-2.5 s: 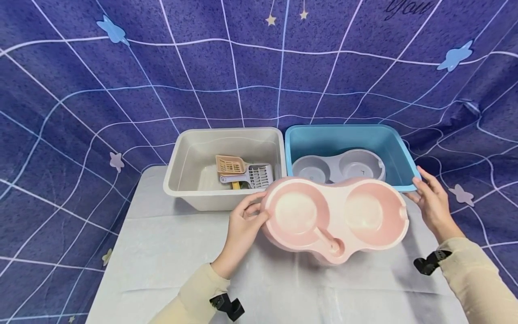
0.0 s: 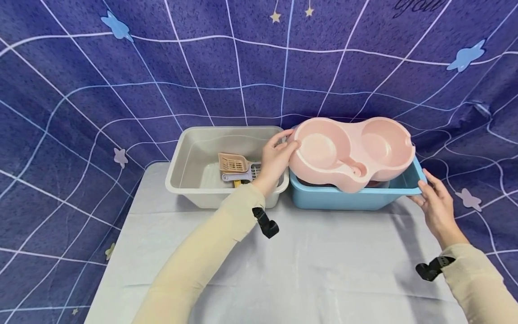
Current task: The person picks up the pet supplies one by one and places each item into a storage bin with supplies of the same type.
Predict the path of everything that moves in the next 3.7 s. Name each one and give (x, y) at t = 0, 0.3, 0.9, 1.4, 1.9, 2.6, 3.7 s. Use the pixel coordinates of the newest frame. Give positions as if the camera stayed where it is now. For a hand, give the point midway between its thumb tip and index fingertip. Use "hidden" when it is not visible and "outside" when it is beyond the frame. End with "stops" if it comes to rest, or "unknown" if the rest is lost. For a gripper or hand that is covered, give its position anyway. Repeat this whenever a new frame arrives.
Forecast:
pink double pet bowl: (352, 152) (352, 151) (353, 149) (356, 151) (352, 156) (349, 158) (345, 161)
left hand: (291, 136) (293, 133) (297, 131) (302, 135) (303, 141) (303, 145) (279, 156)

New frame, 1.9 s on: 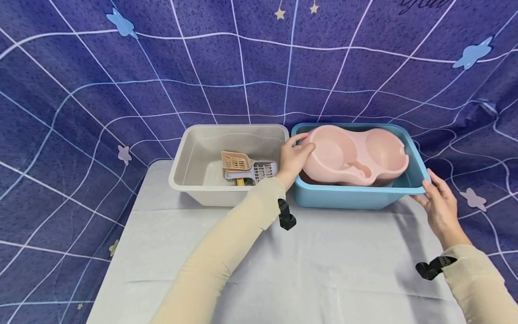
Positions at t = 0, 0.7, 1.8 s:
left hand: (306, 140) (306, 143) (282, 154)

